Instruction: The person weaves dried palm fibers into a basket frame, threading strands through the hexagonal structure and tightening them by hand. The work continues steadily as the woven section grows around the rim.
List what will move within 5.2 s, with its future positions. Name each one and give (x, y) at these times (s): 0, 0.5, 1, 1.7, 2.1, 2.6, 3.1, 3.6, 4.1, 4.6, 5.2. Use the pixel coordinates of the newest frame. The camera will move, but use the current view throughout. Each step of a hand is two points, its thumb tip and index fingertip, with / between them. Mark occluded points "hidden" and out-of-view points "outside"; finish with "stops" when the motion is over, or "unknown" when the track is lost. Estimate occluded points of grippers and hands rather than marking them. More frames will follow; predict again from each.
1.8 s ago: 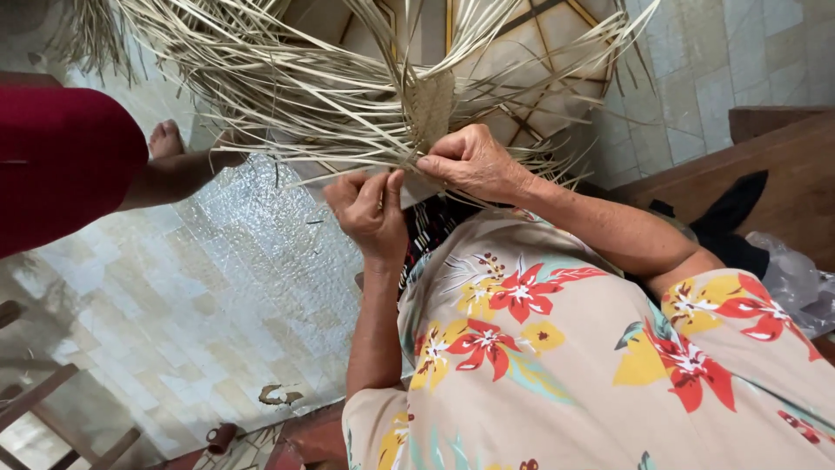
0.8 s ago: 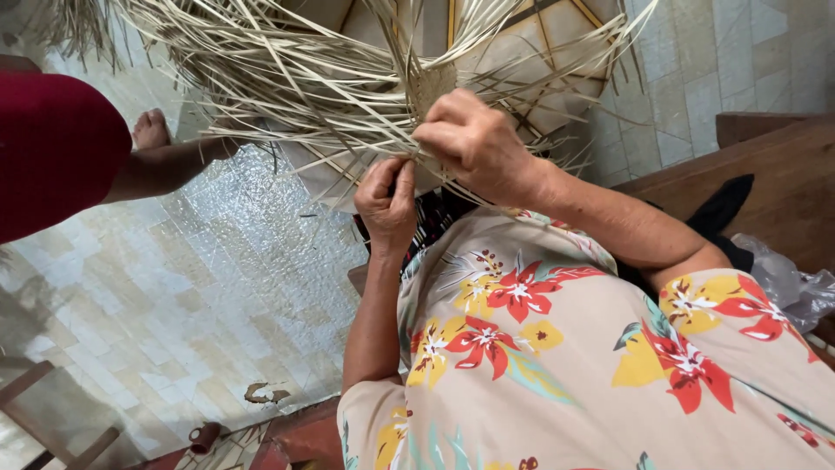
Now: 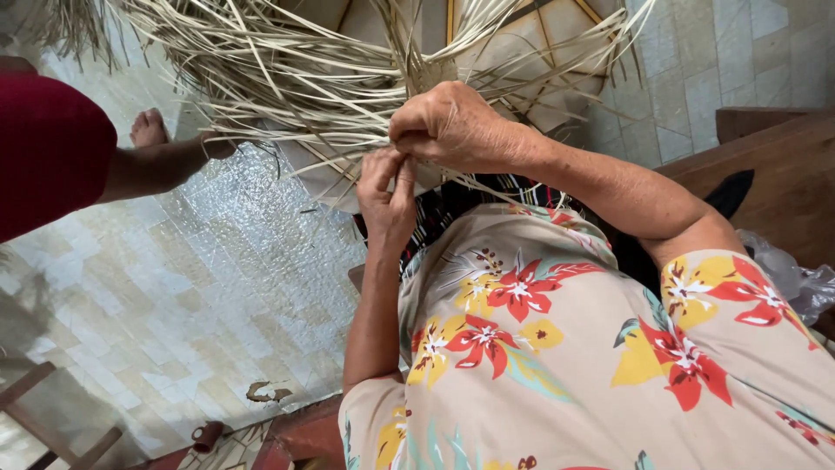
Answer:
woven palm-fiber piece with long loose strands: (431, 78) (430, 97) (433, 98) (436, 83) (438, 94) (439, 101) (441, 94) (438, 92) (440, 101) stops
left hand: (412, 155)/(415, 151) (413, 153)/(417, 151) (421, 154)/(415, 144) (422, 161)/(425, 168) (417, 156)/(422, 162) (420, 154)/(425, 150) (424, 156)/(425, 162) (410, 149)/(418, 155) (410, 153)/(417, 161) (424, 153)/(427, 162) (426, 155)/(428, 164)
right hand: (398, 142)/(395, 145) (427, 188)/(431, 187) (437, 163)/(444, 163) (413, 150)/(406, 143) (423, 175)/(429, 164) (438, 167)/(451, 157) (437, 153)/(411, 155) (411, 148)/(410, 144) (426, 187)/(439, 170) (436, 172)/(435, 167) (439, 151)/(427, 158)

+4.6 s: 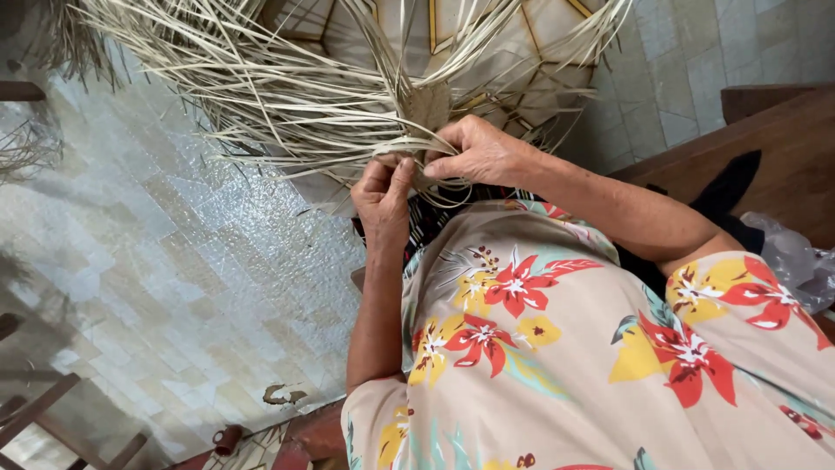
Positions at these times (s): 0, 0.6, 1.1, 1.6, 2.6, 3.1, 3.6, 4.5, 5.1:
woven palm-fiber piece with long loose strands: (425, 111) (424, 106) (420, 114) (432, 123) (429, 126) (429, 115) (439, 131) (439, 125) (433, 132)
left hand: (411, 156)/(414, 165) (413, 158)/(415, 167) (401, 158)/(409, 169) (407, 156)/(408, 164) (371, 177)/(366, 178) (410, 161)/(403, 168) (415, 156)/(408, 162) (420, 178)/(395, 181) (412, 183)/(412, 190)
right hand: (425, 174)/(425, 169) (424, 154)/(412, 162) (435, 153)/(451, 151) (441, 254)/(435, 219) (452, 187)/(456, 188) (419, 161)/(402, 150) (379, 245)/(380, 236) (423, 195)/(439, 170) (428, 187)/(440, 178)

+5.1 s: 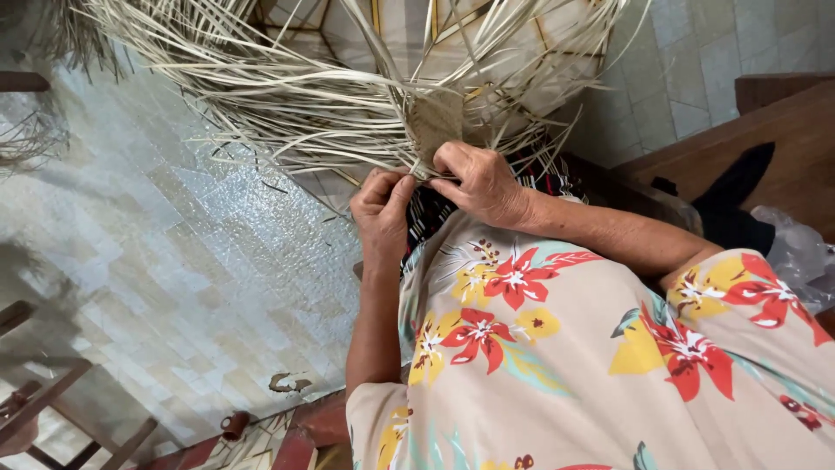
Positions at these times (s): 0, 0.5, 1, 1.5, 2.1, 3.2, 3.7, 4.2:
woven palm-fiber piece with long loose strands: (434, 123) (434, 102) (436, 99) (438, 109) (441, 111) (441, 123) (438, 107) (434, 109)
left hand: (412, 175)/(412, 183) (403, 167)/(412, 174) (412, 168)/(417, 165) (416, 167)/(421, 166) (423, 168)/(425, 173) (422, 166)/(424, 168) (421, 167)/(421, 175) (411, 164)/(415, 171)
right hand: (429, 179)/(441, 170) (398, 171)/(405, 168) (401, 164)/(403, 163) (434, 176)/(430, 167) (431, 170)/(400, 165) (438, 184)/(450, 184) (427, 171)/(395, 159) (410, 172)/(409, 163)

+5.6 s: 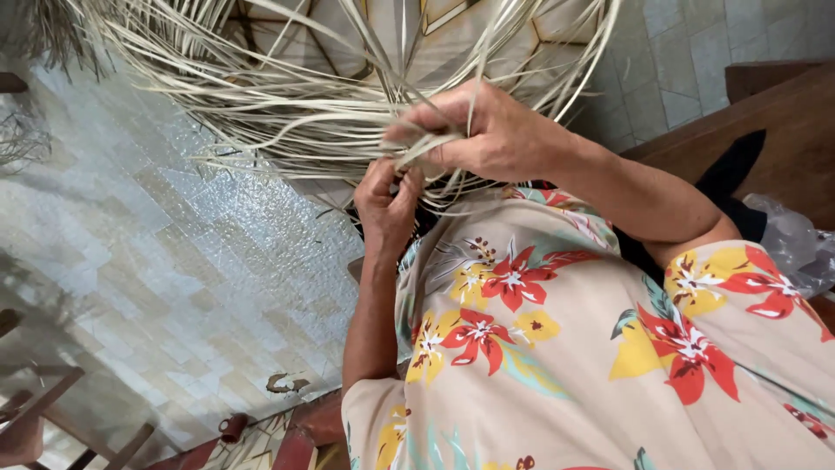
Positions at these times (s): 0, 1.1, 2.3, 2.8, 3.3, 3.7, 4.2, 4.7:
woven palm-fiber piece with long loose strands: (428, 120) (426, 119) (431, 123) (423, 101) (409, 85) (418, 89) (426, 104) (427, 110)
left hand: (414, 168)/(418, 172) (412, 162)/(413, 162) (288, 100)/(290, 107) (407, 142)/(404, 149) (399, 134)/(387, 141) (393, 130)/(394, 144) (403, 130)/(401, 145) (293, 95)/(290, 108)
right hand: (416, 154)/(403, 136) (410, 174)/(414, 165) (457, 180)/(462, 183) (437, 155)/(449, 158) (404, 138)/(384, 128) (379, 169)/(379, 166) (424, 217)/(421, 213) (434, 169)/(452, 168)

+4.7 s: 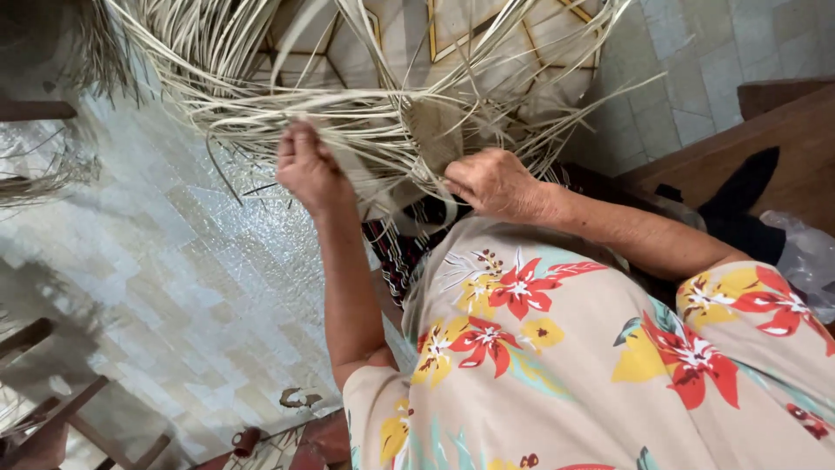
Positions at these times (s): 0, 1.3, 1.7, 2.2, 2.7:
woven palm-fiber piece with long loose strands: (434, 132) (428, 135) (431, 116) (428, 106) (434, 122)
left hand: (313, 120)/(311, 131) (405, 179)/(407, 180) (402, 177)/(406, 174) (405, 173)/(414, 179) (412, 172)/(418, 176)
right hand: (441, 186)/(459, 185) (432, 186)/(453, 184) (391, 177)/(392, 171) (396, 174)/(398, 172) (428, 204)/(426, 188)

